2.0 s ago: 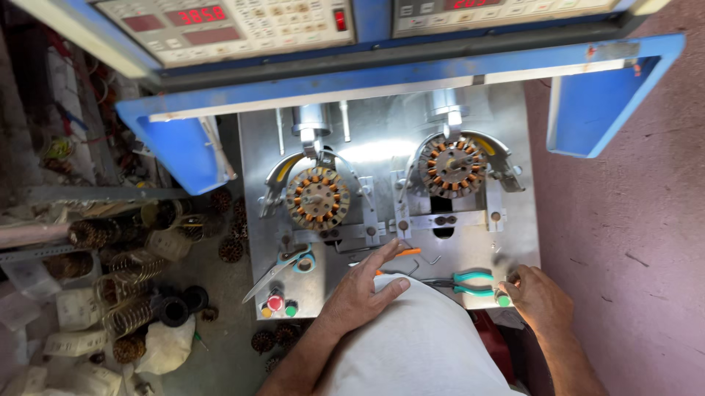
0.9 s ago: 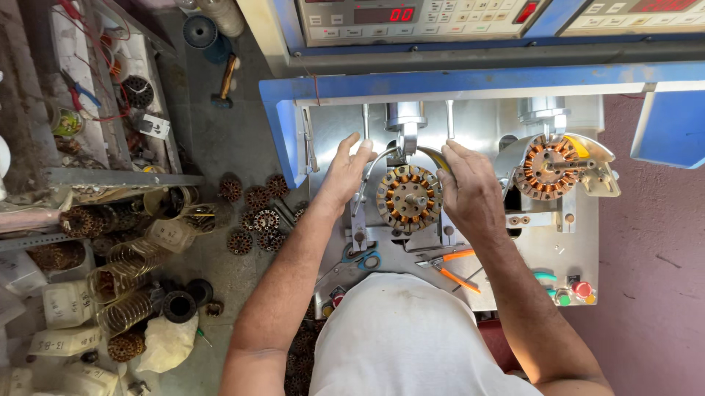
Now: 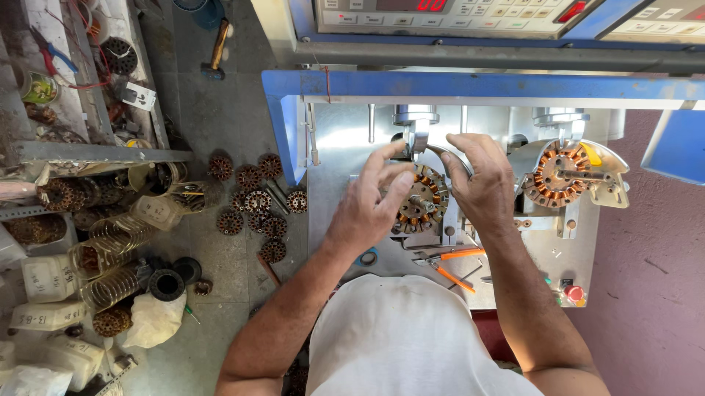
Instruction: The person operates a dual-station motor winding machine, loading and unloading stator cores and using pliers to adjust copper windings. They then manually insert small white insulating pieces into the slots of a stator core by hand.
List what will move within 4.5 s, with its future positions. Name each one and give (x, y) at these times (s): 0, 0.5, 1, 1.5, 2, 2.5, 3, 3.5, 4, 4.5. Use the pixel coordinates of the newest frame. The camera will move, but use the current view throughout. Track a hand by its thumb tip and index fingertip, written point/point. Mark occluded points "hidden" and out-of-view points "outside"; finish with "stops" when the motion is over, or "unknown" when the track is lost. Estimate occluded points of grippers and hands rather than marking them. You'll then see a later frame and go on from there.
left hand: (406, 177)/(399, 147) (402, 203)/(387, 177) (416, 226)/(415, 219) (458, 300)/(445, 285) (461, 300)/(467, 290) (440, 281)/(450, 279) (453, 299)/(460, 297) (488, 328)/(495, 326) (455, 335)/(463, 329) (416, 320)/(419, 310)
right hand: (446, 156)/(451, 141) (438, 129)/(439, 110) (392, 175)/(391, 166) (463, 231)/(459, 221) (486, 286)/(482, 280) (467, 257)/(462, 264) (431, 160)/(424, 139) (434, 243)/(423, 244) (430, 192)/(431, 193) (426, 179)/(444, 187)

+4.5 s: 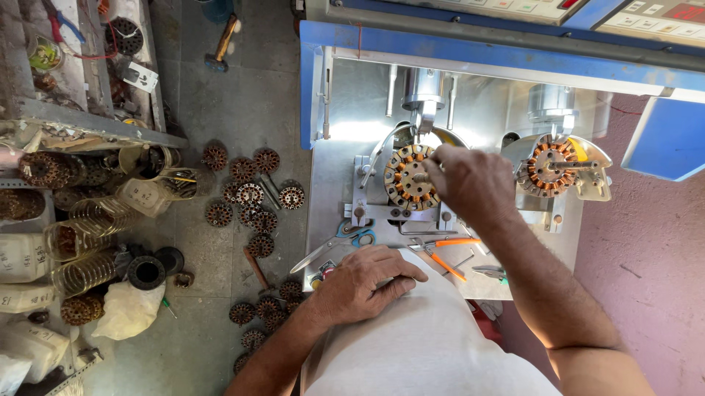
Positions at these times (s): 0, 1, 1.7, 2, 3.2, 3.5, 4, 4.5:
steel hex key: (475, 243) (475, 243) (475, 243) (475, 243) (475, 243) (475, 245) (470, 238) (498, 242)
left hand: (414, 287)/(417, 279) (400, 276)/(402, 269) (376, 279)/(380, 269) (375, 288)/(378, 279) (360, 299)/(360, 285) (364, 302)/(362, 289) (389, 281)/(388, 268) (396, 230)/(395, 222)
right hand: (428, 162)/(444, 172) (424, 180)/(443, 194) (449, 198)/(460, 208) (459, 270)/(464, 268) (502, 297)/(505, 291) (487, 266)/(493, 261) (484, 260)/(491, 258) (499, 265)/(508, 265)

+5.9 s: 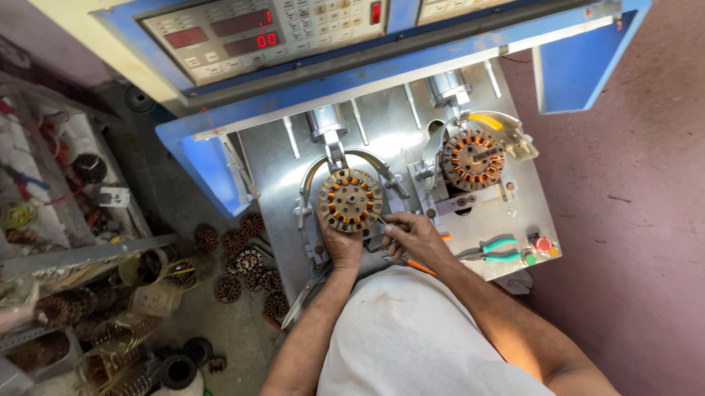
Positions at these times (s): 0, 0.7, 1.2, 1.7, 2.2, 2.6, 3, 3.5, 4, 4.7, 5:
copper-wound stator with steel shaft: (350, 200) (354, 199) (356, 197) (351, 200) (354, 198) (357, 196) (353, 202) (349, 204) (350, 212) (294, 380) outside
steel hex key: (381, 220) (385, 220) (379, 218) (379, 221) (384, 224) (383, 225) (389, 226) (393, 253) (412, 258) stops
left hand: (361, 214)/(337, 202) (362, 216)/(349, 206) (360, 215)/(350, 206) (356, 217)/(339, 204) (365, 218)/(361, 207) (366, 216)/(363, 205) (365, 219)/(364, 208) (325, 222)/(339, 208) (345, 216)/(347, 200) (305, 362)/(280, 305) outside/(271, 392)
right hand: (387, 227)/(381, 221) (390, 227)/(383, 218) (392, 225)/(385, 218) (389, 225)/(381, 218) (388, 231)/(379, 235) (387, 237)/(389, 244) (392, 236)/(391, 238) (405, 268)/(413, 260) (354, 201)/(361, 191) (355, 261)/(345, 267) (327, 312)/(322, 320)

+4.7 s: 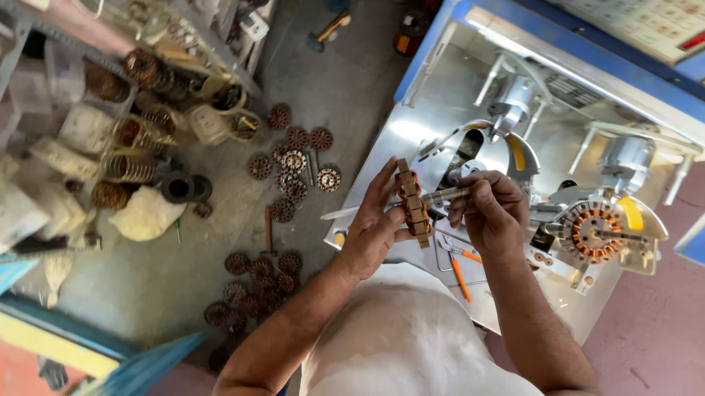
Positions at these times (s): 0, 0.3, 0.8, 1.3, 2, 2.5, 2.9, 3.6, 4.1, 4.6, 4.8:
copper-wound stator with steel shaft: (414, 202) (345, 255) (221, 356) (153, 334) (190, 242) (190, 226) (202, 215) hidden hidden hidden hidden
left hand: (397, 208)/(393, 160) (353, 264)/(325, 212) (261, 336)/(236, 290) (208, 343)/(221, 332) (237, 341)/(217, 337) (231, 336)/(212, 329) (254, 323)/(241, 316) (267, 312)/(272, 324) (302, 333)/(303, 331) (290, 358)/(291, 351) (281, 361)/(283, 354)
right hand: (484, 183)/(467, 182) (413, 201)/(399, 204) (313, 264)/(304, 268) (223, 302)/(225, 297) (214, 239)/(216, 237) (205, 220)/(212, 215) (245, 299)/(253, 290) (303, 332)/(306, 324) (460, 372)/(463, 368) (375, 382)/(377, 372) (368, 377)/(368, 368)

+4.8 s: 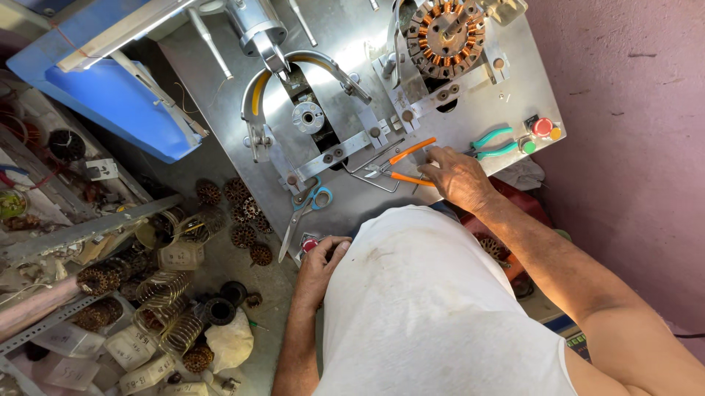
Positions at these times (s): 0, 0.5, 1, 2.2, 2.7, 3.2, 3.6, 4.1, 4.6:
left hand: (347, 246)/(350, 244) (369, 114)/(365, 103) outside (458, 5)/(455, 10) (495, 19)/(482, 26) (518, 56)/(508, 51) (487, 71)/(487, 63) (464, 46)/(475, 34) (440, 41)/(451, 31)
right hand: (432, 176)/(423, 171) (492, 13)/outside outside outside outside (528, 42)/(516, 11) (474, 141)/(470, 127) (475, 14)/(462, 10) outside

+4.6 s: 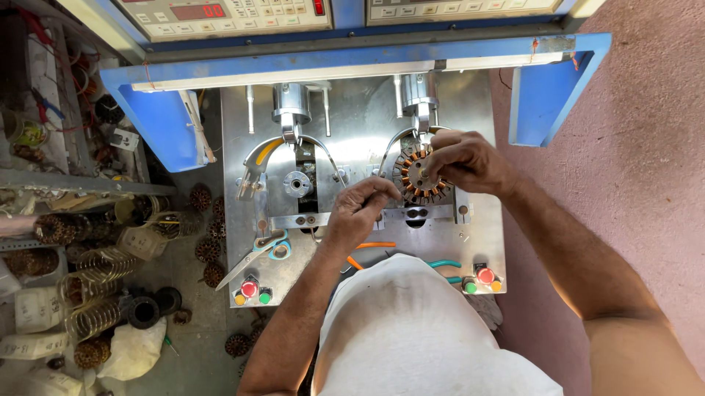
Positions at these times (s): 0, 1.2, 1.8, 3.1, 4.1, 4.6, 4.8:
steel hex key: (335, 259) (335, 259) (335, 259) (335, 259) (342, 276) (407, 230) (423, 206)
left hand: (388, 197)/(397, 195) (413, 257)/(425, 256) (362, 243)/(372, 239) (315, 277)/(322, 273) (325, 291)/(316, 267) (397, 214)/(395, 206) (398, 188)/(388, 174)
right hand: (439, 170)/(432, 178) (438, 155)/(439, 156) (421, 178)/(442, 188) (422, 235)/(433, 234) (344, 306)/(354, 302) (410, 252)/(404, 248) (433, 228)/(422, 222)

